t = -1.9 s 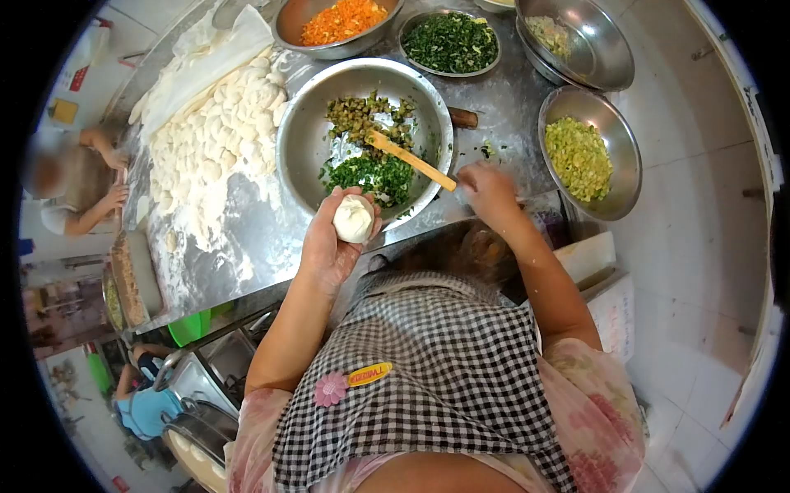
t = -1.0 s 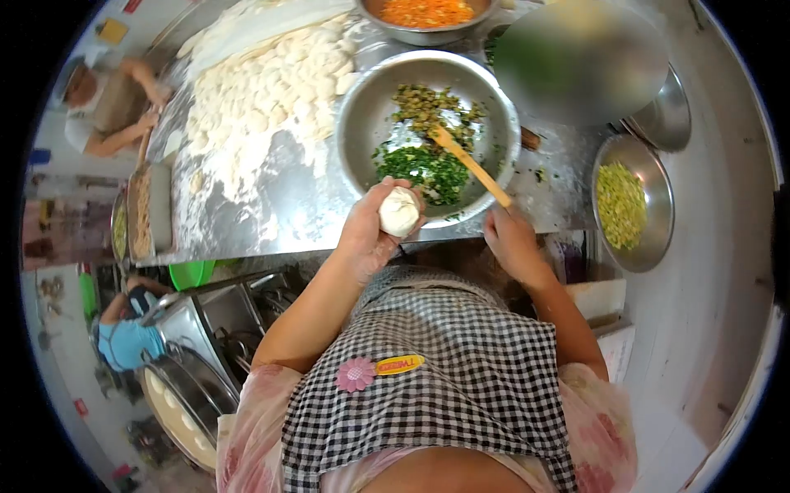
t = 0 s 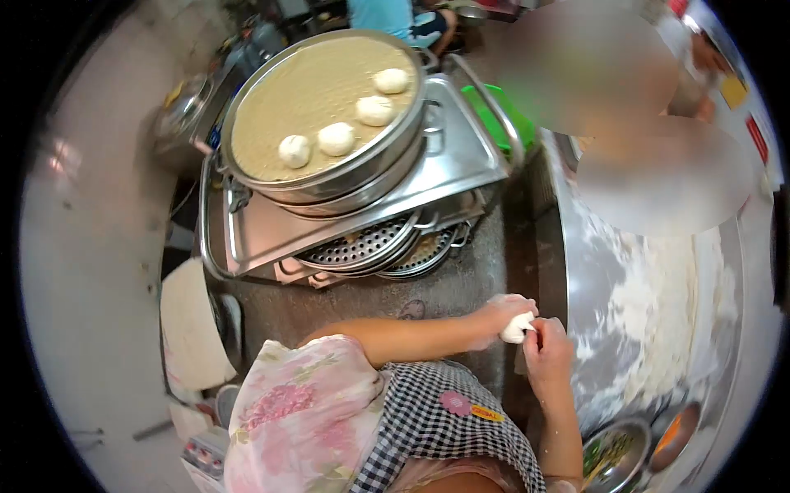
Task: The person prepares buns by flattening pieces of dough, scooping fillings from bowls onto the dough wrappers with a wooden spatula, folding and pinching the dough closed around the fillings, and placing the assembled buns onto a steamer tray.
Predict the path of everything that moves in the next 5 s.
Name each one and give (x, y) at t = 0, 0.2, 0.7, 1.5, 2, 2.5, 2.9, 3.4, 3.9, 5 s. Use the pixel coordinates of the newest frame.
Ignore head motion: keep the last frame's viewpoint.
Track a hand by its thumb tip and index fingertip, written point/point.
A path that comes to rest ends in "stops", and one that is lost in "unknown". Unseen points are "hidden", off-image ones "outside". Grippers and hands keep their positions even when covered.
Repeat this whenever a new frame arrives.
white filled bun: (517, 327) (442, 235) (311, 113) (320, 111) (320, 111) (320, 111) (320, 111) (320, 111) hidden hidden
dough piece for green vegetable bun: hidden hidden hidden hidden (661, 324) (621, 361) hidden hidden hidden (628, 399)
wooden spatula: (600, 461) (600, 461) (600, 461) (600, 461) (600, 461) (591, 475) (596, 474) (600, 479) (604, 467) (619, 450)
left hand: (533, 301)/(536, 312) (432, 203)/(457, 210) (312, 199)/(340, 197) (572, 249)/(575, 249) (652, 337)/(656, 330) (603, 375)/(616, 367) (603, 373)/(615, 366) (616, 385)/(636, 368) (602, 379)/(618, 366) (617, 414)/(620, 417)
right hand: (529, 338)/(537, 323) (443, 246)/(442, 208) (312, 120)/(311, 97) (579, 367)/(569, 371) (576, 485)/(569, 483) outside outside/(588, 492) outside (590, 481)/(592, 478) (608, 462)/(610, 457)

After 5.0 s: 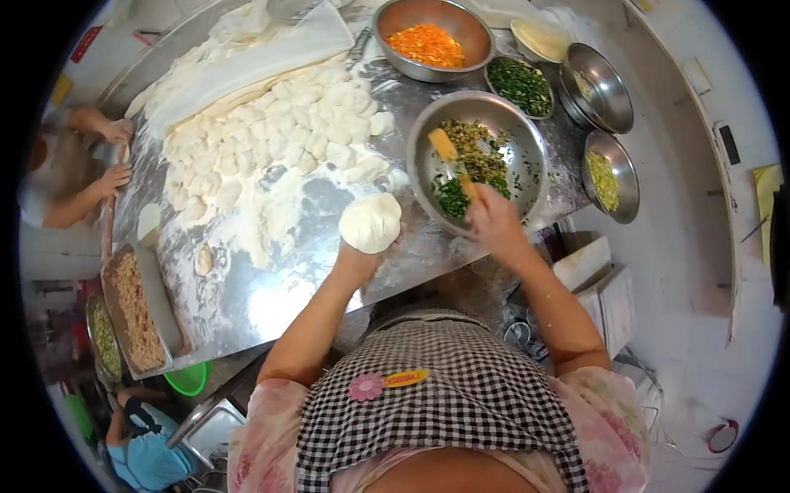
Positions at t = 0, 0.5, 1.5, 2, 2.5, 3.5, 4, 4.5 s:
dough piece for green vegetable bun: (370, 223) (391, 211) (407, 201) (403, 200) (448, 161) (459, 141) (455, 139) (458, 145)
wooden spatula: (456, 165) (510, 168) (497, 146) (470, 176) (496, 155) (508, 158) (502, 133) (504, 147)
left hand: (395, 232)/(400, 222) (418, 213)/(415, 199) (431, 203)/(424, 183) (427, 201)/(423, 189) (463, 163)/(458, 156) (461, 152)/(451, 131) (458, 148)/(447, 125) (462, 155)/(451, 126)
right hand: (474, 205)/(466, 194) (530, 178)/(525, 173) (518, 170)/(504, 159) (497, 179)/(492, 177) (521, 176)/(516, 172) (527, 176)/(519, 174) (522, 150)/(508, 146) (522, 162)/(510, 152)

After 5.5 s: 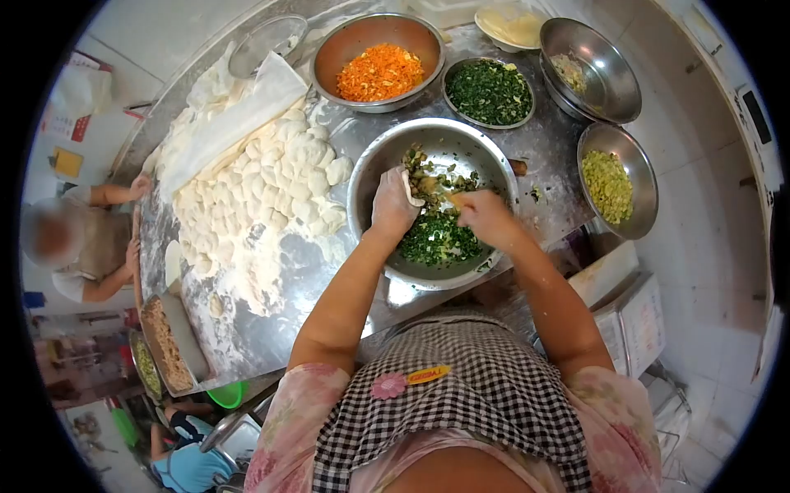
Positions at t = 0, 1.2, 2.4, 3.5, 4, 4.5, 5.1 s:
dough piece for green vegetable bun: (412, 189) (402, 179) (373, 195) (270, 313) (267, 343) (275, 343) (298, 335)
wooden spatula: (449, 197) (451, 143) (438, 189) (455, 217) stops
left hand: (420, 198)/(404, 169) (413, 179)/(400, 152) (395, 211)/(389, 176) (282, 327)/(268, 275) (289, 364)/(249, 305) (295, 331)/(289, 314) (257, 331)/(277, 308)
right hand: (468, 206)/(460, 205) (437, 191)/(430, 177) (479, 207)/(460, 189) (285, 307)/(276, 296) (276, 334)/(265, 325) (277, 345)/(268, 339) (290, 319)/(284, 317)

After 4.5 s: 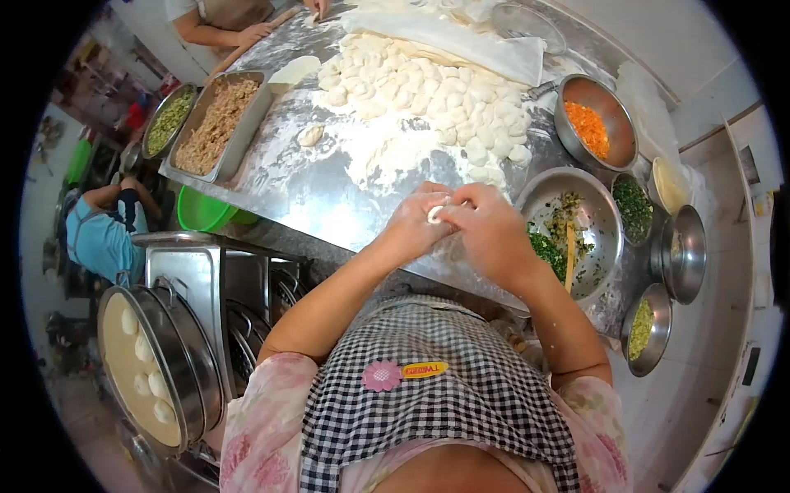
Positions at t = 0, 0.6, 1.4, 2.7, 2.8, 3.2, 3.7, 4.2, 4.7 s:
dough piece for green vegetable bun: (437, 214) (450, 228) (501, 266) (508, 278) (505, 271) (495, 268) (428, 279) (232, 346) (121, 362)
left hand: (461, 223)/(462, 207) (428, 190)/(454, 192) (510, 226)/(515, 245) (515, 247)/(522, 264) (508, 241)/(519, 258) (492, 236)/(504, 251) (428, 252)/(439, 256) (202, 356)/(232, 330) (226, 433)/(239, 414)
right hand: (463, 218)/(454, 205) (461, 211)/(448, 204) (516, 276)/(516, 266) (604, 299)/(604, 297) (606, 288)/(608, 285) (511, 280)/(516, 275) (441, 280)/(435, 266) (239, 354)/(224, 335) (127, 363)/(117, 360)

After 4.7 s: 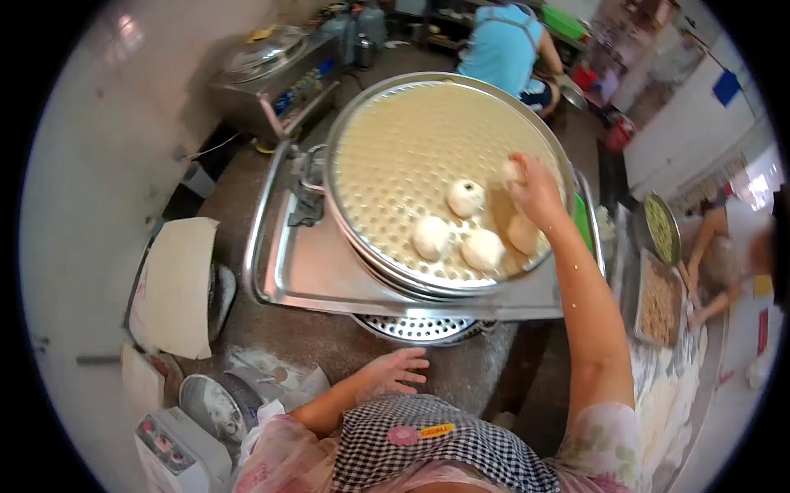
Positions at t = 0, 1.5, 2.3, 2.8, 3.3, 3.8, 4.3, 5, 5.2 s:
dough piece for carrot bun: hidden (615, 473) (583, 478) hidden hidden hidden (576, 476) outside outside
left hand: (409, 351)/(422, 353) (607, 477)/(613, 476) (584, 472)/(587, 479) (558, 471)/(563, 474) outside/(587, 488) (560, 487)/(579, 482) (582, 472)/(586, 466) outside outside
right hand: (514, 191)/(513, 162) outside outside outside outside outside outside outside outside

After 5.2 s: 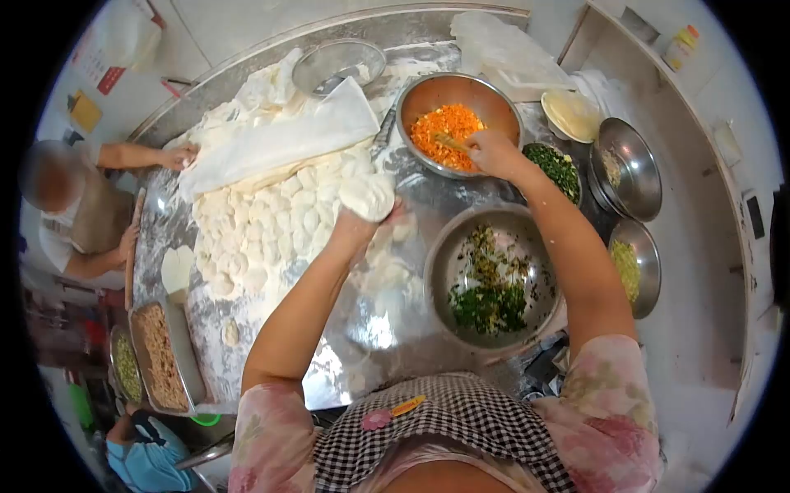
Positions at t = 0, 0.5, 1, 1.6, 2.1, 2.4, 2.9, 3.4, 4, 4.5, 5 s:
dough piece for carrot bun: (368, 196) (435, 103) (448, 133) (448, 135) (449, 133) (447, 130) (439, 104) (455, 120) (438, 134) (438, 131) (437, 155)
wooden spatula: (457, 145) (450, 151) (481, 126) (466, 143) (473, 132) (466, 134) (487, 99) (486, 93) (461, 134) (479, 128) hidden
left hand: (400, 200)/(393, 193) (456, 108)/(447, 100) (452, 145)/(442, 138) (455, 150)/(439, 128) (453, 148)/(439, 124) (451, 141)/(441, 119) (457, 110)/(443, 93) (470, 130)/(462, 107) (449, 136)/(452, 125) (449, 134)/(448, 122) (462, 172)/(452, 120)
right hand: (472, 155)/(466, 152) (466, 148)/(464, 151) (490, 135)/(487, 136) (479, 146)/(474, 146) (491, 139)/(487, 141) (480, 142)/(472, 144) (513, 130)/(501, 119) (474, 124)/(469, 118) (497, 144)/(484, 128) (497, 144)/(492, 125) (462, 165)/(458, 138)

